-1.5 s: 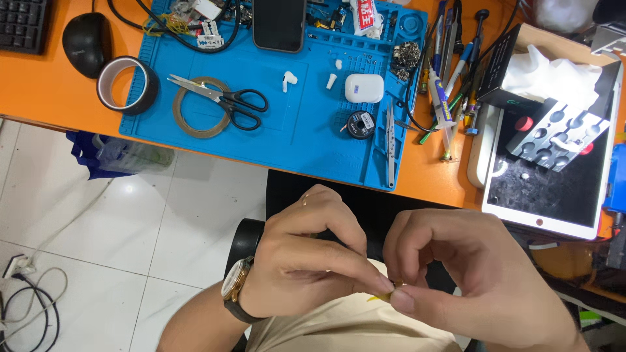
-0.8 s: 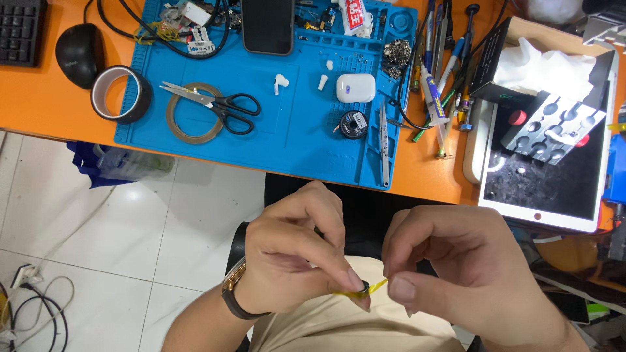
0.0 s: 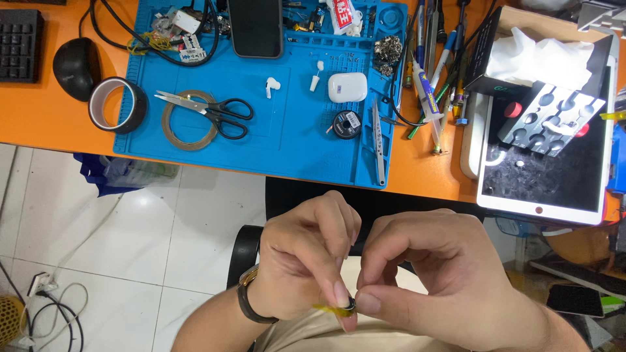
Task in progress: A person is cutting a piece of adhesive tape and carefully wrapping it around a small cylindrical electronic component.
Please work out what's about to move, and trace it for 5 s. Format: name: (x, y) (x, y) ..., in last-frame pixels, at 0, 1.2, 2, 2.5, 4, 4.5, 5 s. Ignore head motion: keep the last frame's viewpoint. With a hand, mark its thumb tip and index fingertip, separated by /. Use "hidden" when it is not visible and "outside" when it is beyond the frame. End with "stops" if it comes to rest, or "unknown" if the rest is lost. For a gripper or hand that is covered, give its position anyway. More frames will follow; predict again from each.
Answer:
small cylindrical button-cell component: (349, 305) (354, 280) (366, 258) (360, 256) (366, 264) (368, 266) (368, 253)
narrow yellow tape strip: (337, 310) (360, 280) (357, 255) (359, 258) (365, 267) (368, 269) (377, 263)
left hand: (349, 313)/(339, 297) (350, 282)/(351, 268) (352, 262)/(357, 218) (345, 247)/(352, 249) (356, 250)/(359, 254) (361, 257)/(363, 254) (364, 268)/(369, 244)
right hand: (354, 295)/(365, 292) (377, 279)/(381, 269) (379, 257)/(376, 248) (369, 253)/(374, 252) (379, 254)/(380, 254) (375, 254)/(373, 237) (389, 248)/(380, 249)

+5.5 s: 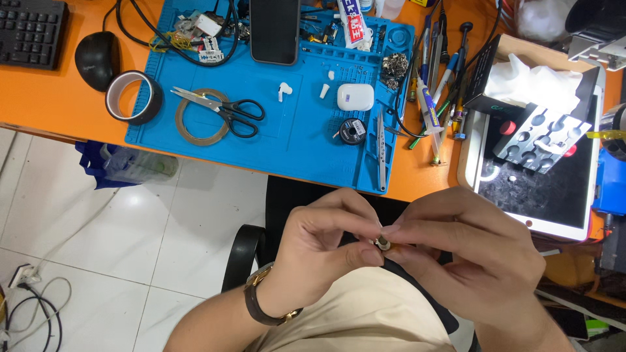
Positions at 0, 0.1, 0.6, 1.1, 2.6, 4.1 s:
small cylindrical button-cell component: (382, 242) (383, 242) (381, 251) (387, 244) (371, 236) (375, 228)
narrow yellow tape strip: (384, 245) (387, 244) (384, 255) (392, 249) (375, 241) (377, 227)
left hand: (383, 254)/(381, 236) (383, 253)/(382, 235) (382, 255)/(380, 239) (389, 252)/(389, 233) (371, 239)/(377, 226) (367, 231)/(384, 224)
right hand: (391, 243)/(391, 230) (390, 244)/(390, 231) (394, 254)/(393, 237) (405, 245)/(405, 238) (405, 238)/(402, 246) (399, 235)/(404, 232)

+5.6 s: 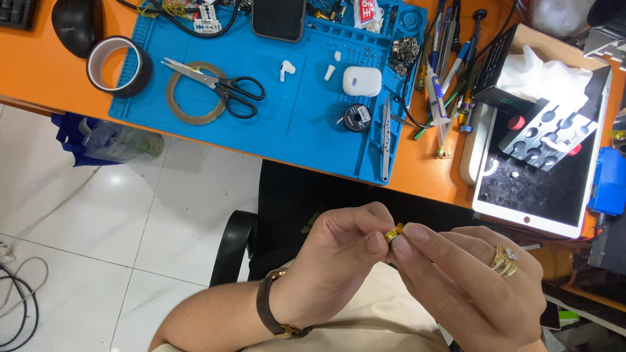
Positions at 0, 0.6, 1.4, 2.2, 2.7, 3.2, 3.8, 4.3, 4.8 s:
small cylindrical button-cell component: (391, 237) (390, 236) (392, 248) (392, 241) (397, 251) (400, 266) (396, 267) (398, 265) (398, 274)
narrow yellow tape strip: (393, 233) (391, 234) (392, 246) (394, 239) (404, 258) (406, 272) (397, 270) (402, 268) (402, 277)
left hand: (381, 239)/(391, 233) (379, 240)/(391, 229) (387, 253)/(387, 243) (385, 247)/(393, 238) (391, 247)/(401, 233) (394, 253)/(406, 247) (397, 268)/(401, 253) (399, 263)/(402, 253) (398, 270)/(406, 259)
right hand: (392, 243)/(401, 240) (391, 244)/(398, 248) (397, 250)/(406, 253) (444, 248)/(438, 240) (411, 262)/(423, 245) (422, 254)/(420, 258) (407, 264)/(407, 257) (411, 254)/(416, 256) (412, 271)/(415, 264)

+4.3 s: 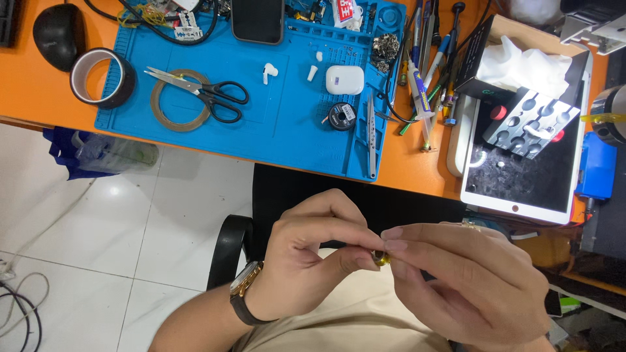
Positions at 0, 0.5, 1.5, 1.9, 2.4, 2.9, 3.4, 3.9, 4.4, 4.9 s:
small cylindrical button-cell component: (379, 257) (379, 266) (383, 266) (384, 267) (388, 267) (391, 269) (388, 270) (392, 262) (390, 260) (391, 257)
narrow yellow tape strip: (383, 260) (383, 269) (390, 268) (390, 272) (395, 271) (398, 269) (401, 272) (397, 266) (398, 268) (398, 257)
left hand: (381, 255)/(383, 245) (379, 262)/(386, 251) (385, 257)/(389, 247) (376, 247)/(389, 246) (373, 242)/(393, 244) (390, 254)/(395, 247) (379, 248)/(393, 249) (382, 245)/(396, 245) (394, 265)/(396, 242) (395, 267)/(394, 245)
right hand: (392, 245)/(396, 247) (393, 262)/(395, 255) (413, 252)/(414, 245) (405, 269)/(414, 264) (402, 275)/(402, 260) (393, 259)/(406, 257) (415, 245)/(413, 241) (402, 259)/(412, 262) (410, 262)/(409, 253) (410, 252)/(408, 246)

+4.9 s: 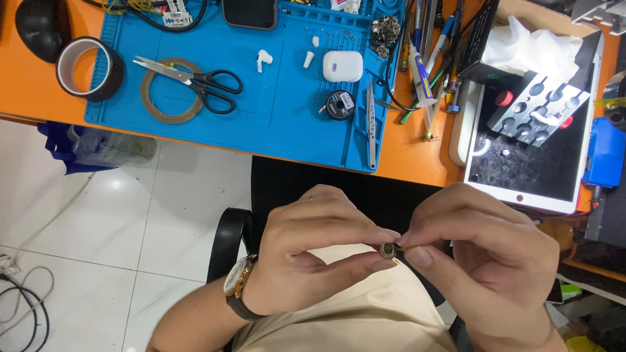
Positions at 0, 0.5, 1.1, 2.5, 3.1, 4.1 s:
small cylindrical button-cell component: (388, 250) (386, 248) (382, 252) (377, 274) (377, 283) (367, 281)
narrow yellow tape strip: (396, 250) (394, 248) (391, 251) (381, 277) (380, 284) (373, 283)
left hand: (393, 261)/(392, 239) (391, 268)/(391, 237) (387, 263)/(386, 239) (383, 283)/(377, 261) (383, 291)/(374, 269) (377, 310)/(368, 266)
right hand: (409, 245)/(406, 239) (404, 243)/(403, 239) (399, 248)/(399, 245) (390, 277)/(394, 276) (402, 302)/(382, 284) (382, 287)/(386, 275)

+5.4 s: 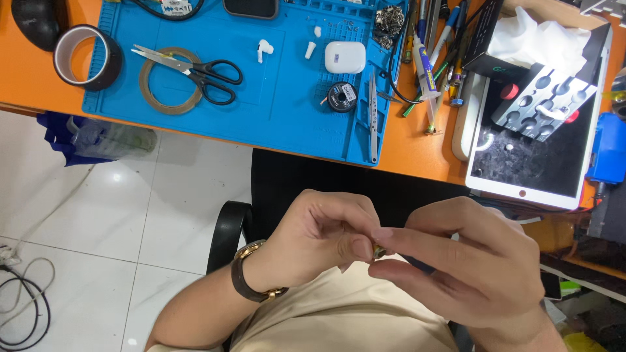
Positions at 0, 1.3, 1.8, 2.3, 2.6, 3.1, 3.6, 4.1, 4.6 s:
small cylindrical button-cell component: (378, 250) (307, 193) (302, 162) (299, 139) stops
narrow yellow tape strip: (379, 252) (301, 187) hidden hidden hidden hidden hidden hidden hidden
loose yellow tape piece: hidden hidden hidden (309, 215) (309, 215) (309, 215) (310, 214) (330, 201) (309, 190)
left hand: (370, 247)/(385, 243) (302, 185)/(297, 172) (284, 174)/(285, 153) (243, 167)/(249, 154) (274, 195)/(273, 188) (289, 217)/(287, 221) (269, 199)/(289, 182) (293, 201)/(309, 205) (304, 194)/(305, 194)
right hand: (372, 268)/(385, 235) (309, 190)/(312, 183) (290, 166)/(282, 162) (298, 140)/(291, 124) (306, 145)/(304, 137) (331, 196)/(313, 188) (319, 209)/(312, 201) (322, 221)/(330, 214) (305, 229)/(312, 194)

